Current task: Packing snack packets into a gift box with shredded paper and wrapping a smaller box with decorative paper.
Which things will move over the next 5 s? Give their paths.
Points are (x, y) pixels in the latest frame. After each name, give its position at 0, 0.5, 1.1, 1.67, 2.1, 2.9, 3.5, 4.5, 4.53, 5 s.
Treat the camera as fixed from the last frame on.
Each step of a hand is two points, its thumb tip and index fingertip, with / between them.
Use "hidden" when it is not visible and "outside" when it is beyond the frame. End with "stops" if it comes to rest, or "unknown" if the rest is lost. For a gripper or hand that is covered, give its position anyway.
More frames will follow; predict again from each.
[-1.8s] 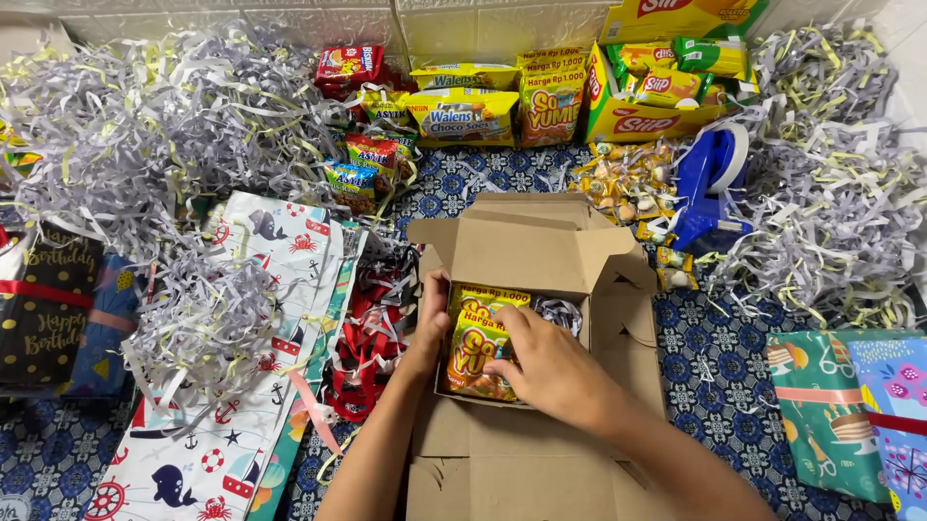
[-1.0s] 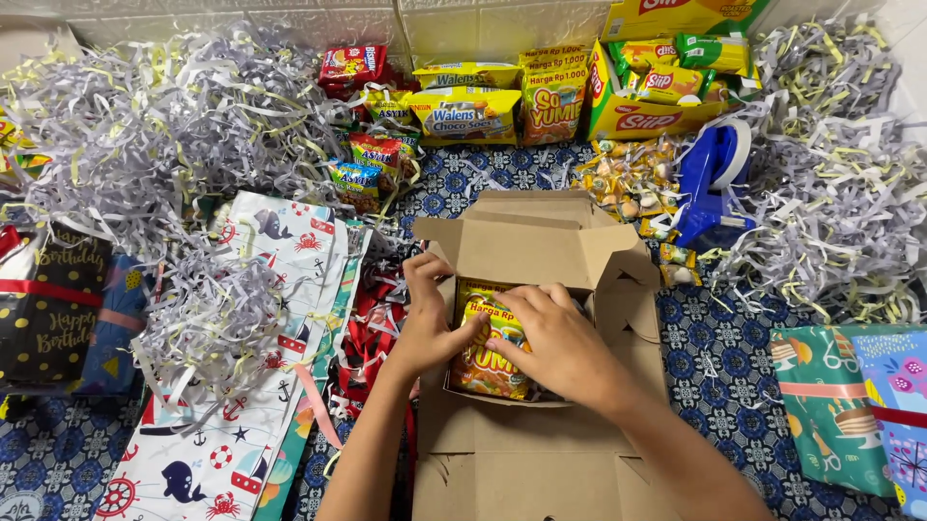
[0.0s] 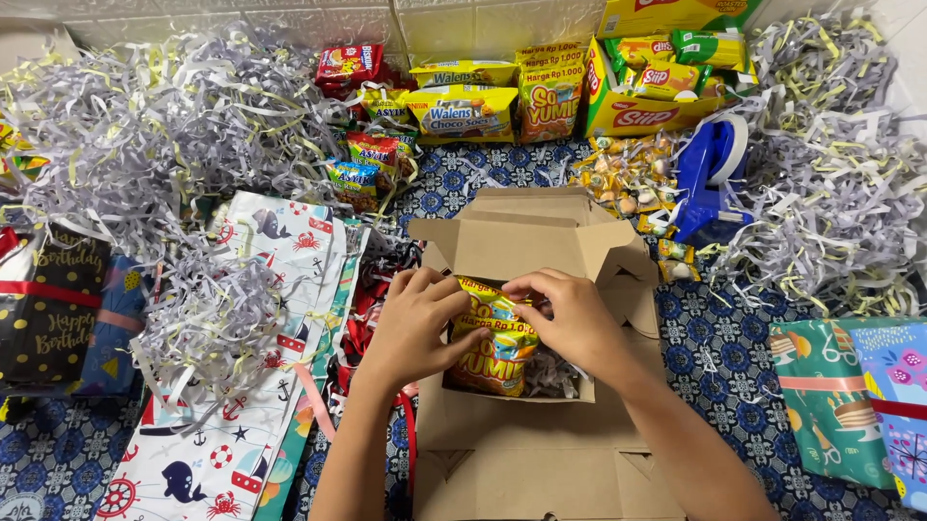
red Asyik nut packet: (374, 153) (374, 153) (374, 153) (374, 153) (374, 153) (374, 153) (374, 153) (374, 127) (377, 121) (497, 225)
left hand: (485, 332)/(462, 321) (472, 317)/(474, 272) (480, 326)/(474, 296) (495, 350)/(489, 327) (506, 341)/(477, 285) (471, 303)/(471, 282) (430, 280)/(440, 266) (444, 287)/(439, 278) stops
right hand: (514, 308)/(505, 289) (515, 290)/(491, 274) (503, 298)/(498, 283) (525, 277)/(524, 274) (505, 317)/(493, 295) (498, 314)/(496, 293) (498, 265)/(490, 259) (385, 130)/(390, 116) (389, 124)/(394, 108) (517, 216)/(503, 193)

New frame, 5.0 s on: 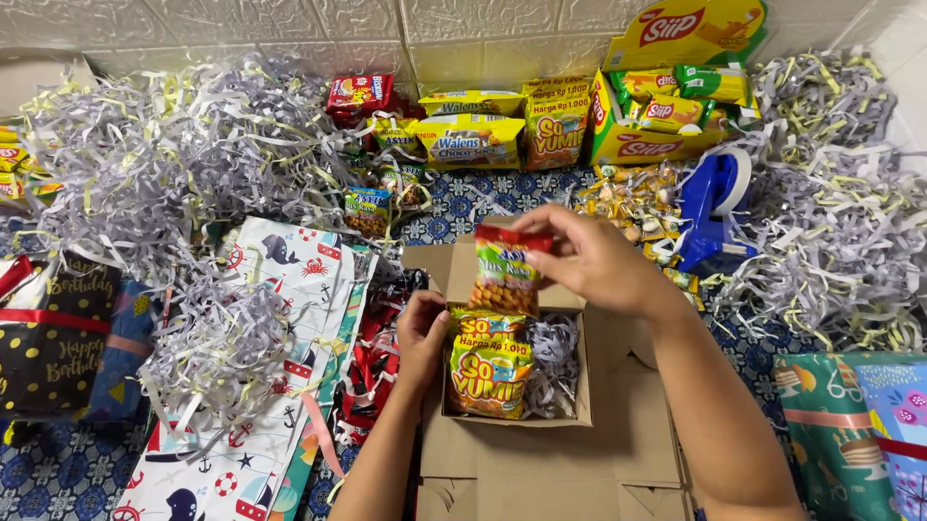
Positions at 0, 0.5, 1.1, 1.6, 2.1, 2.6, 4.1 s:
red Asyik nut packet: (508, 271) (563, 329) (568, 302) (381, 222) stops
green Asyik nut packet: hidden hidden hidden (387, 163) (387, 163) (385, 176) (516, 190)
right hand: (527, 260)/(512, 236) (585, 319)/(568, 293) (595, 300)/(588, 276) (389, 216)/(386, 209) (404, 195)/(419, 173) (392, 178)/(397, 164) (524, 188)/(525, 166)

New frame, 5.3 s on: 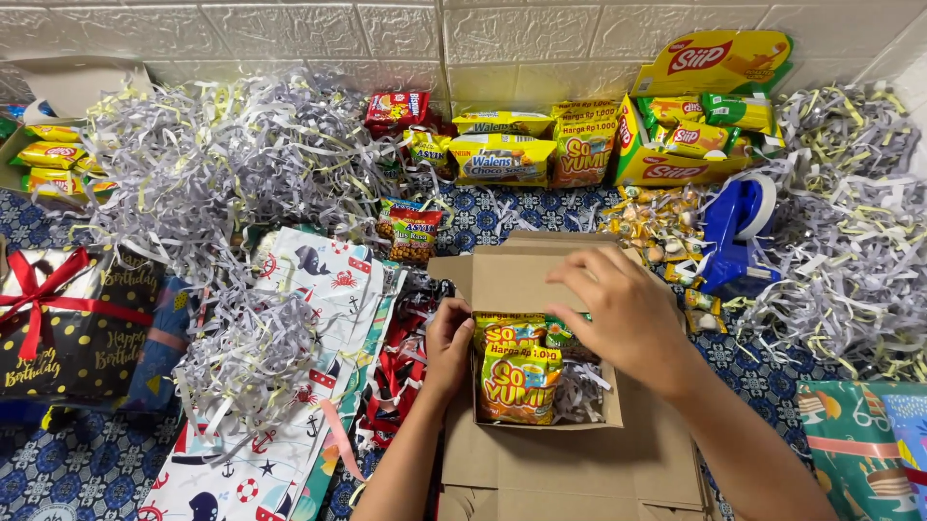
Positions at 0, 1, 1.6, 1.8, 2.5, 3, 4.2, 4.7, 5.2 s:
green Asyik nut packet: hidden (404, 174) (519, 188) (567, 325) (571, 352) stops
left hand: (465, 320)/(466, 315) (470, 322)/(469, 315) (467, 321)/(467, 314) (467, 321)/(467, 314) (468, 321)/(468, 313) (468, 321)/(468, 313) (469, 321)/(469, 314) (477, 331)/(472, 317) (503, 349)/(483, 311)
right hand: (556, 307)/(554, 284) (398, 171)/(405, 159) (556, 181)/(537, 156) (600, 299)/(577, 283) (600, 344)/(588, 332) (621, 360)/(596, 346) (589, 359)/(575, 357) (547, 386)/(525, 385) (505, 351)/(506, 332)

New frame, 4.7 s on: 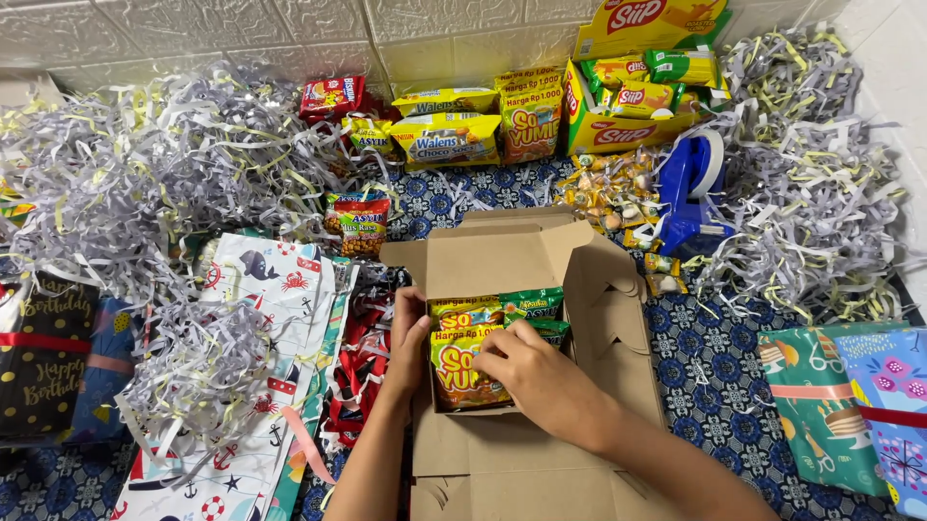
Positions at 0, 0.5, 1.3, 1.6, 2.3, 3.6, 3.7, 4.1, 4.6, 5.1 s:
yellow So Yumie packet: (468, 368) (470, 364) (457, 347) (456, 344) (452, 346) (481, 367) stops
red Biskuat packet: (333, 95) (333, 95) (328, 93) (318, 86) (369, 81) (562, 344) (558, 346) (547, 354) (538, 346) (534, 344)
red Biskuat packet: hidden hidden hidden hidden (358, 106) (494, 390) (493, 403) (518, 392) (534, 385) (539, 380)
left hand: (428, 318)/(424, 304) (455, 334)/(434, 298) (444, 329)/(427, 292) (444, 328)/(427, 293) (418, 320)/(416, 288) (441, 355)/(478, 348) (464, 355)/(487, 350) (512, 377)/(525, 359) (529, 388)/(549, 370) (512, 373)/(509, 379)
right hand: (501, 367)/(480, 368) (448, 337)/(450, 317) (342, 97)/(357, 97) (331, 82)/(343, 63) (385, 69)/(380, 48) (585, 337)/(564, 309) (577, 340)/(555, 312) (562, 350)/(543, 332) (558, 349)/(546, 328) (556, 345)/(558, 348)

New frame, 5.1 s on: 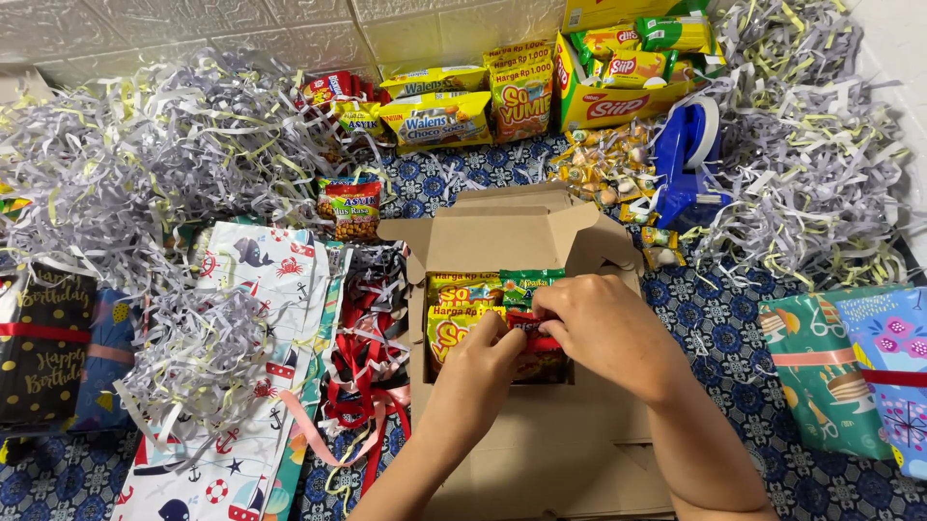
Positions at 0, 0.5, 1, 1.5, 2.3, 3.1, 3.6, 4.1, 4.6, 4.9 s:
handful of yellow wrapped candies: (603, 161) (603, 161) (603, 161) (596, 167) (639, 128) (654, 116) (475, 311) (489, 307) stops
small tuft of shredded paper: hidden hidden hidden hidden hidden hidden hidden (535, 346) (520, 354) (583, 315)
left hand: (507, 351)/(504, 356) (522, 352)/(519, 332) (483, 312)/(477, 295) (408, 286)/(417, 288) stops
right hand: (550, 322)/(552, 324) (563, 322)/(558, 331) (621, 203)/(610, 188) (566, 161)/(570, 126) (623, 134)/(626, 117) (652, 137)/(643, 119) (506, 345)/(478, 330) (571, 321)/(550, 318) (532, 355)/(530, 343) (594, 304)/(569, 300)

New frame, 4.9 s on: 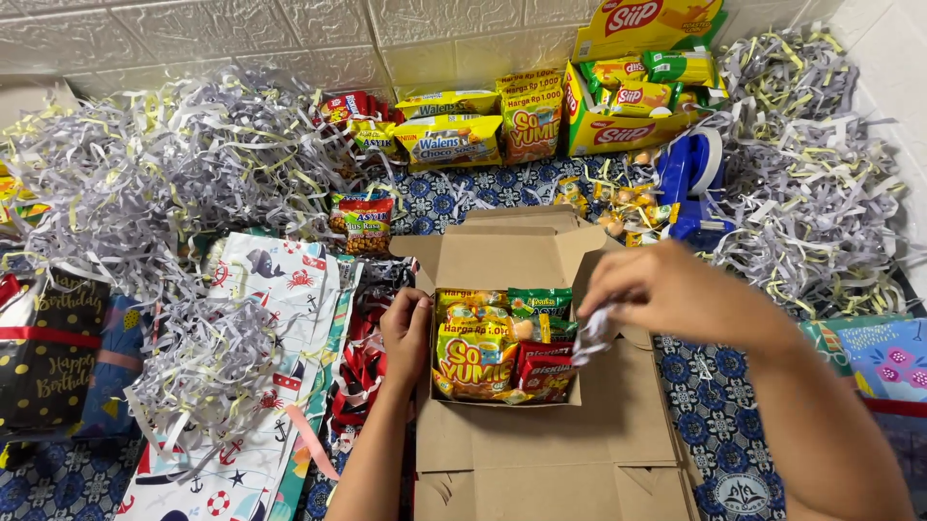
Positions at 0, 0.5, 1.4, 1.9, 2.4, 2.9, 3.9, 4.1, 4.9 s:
small cardboard gift box: (505, 327) (507, 327) (504, 327) (501, 346) (501, 301) (501, 302) (506, 307) (507, 299) (513, 300)
left hand: (422, 300)/(428, 308) (422, 301)/(429, 292) (425, 311)/(435, 291) (384, 303)/(378, 279) (469, 393)/(457, 330) (486, 366)/(485, 345) (508, 334)/(489, 327) (531, 328)/(512, 281) (542, 356)/(517, 281)
right hand: (604, 324)/(580, 319) (676, 161)/(686, 122) (556, 219)/(549, 174) (527, 415)/(521, 377) (567, 320)/(525, 320) (558, 321)/(504, 320) (519, 296)/(501, 274) (519, 302)/(507, 262) (528, 302)/(515, 257)

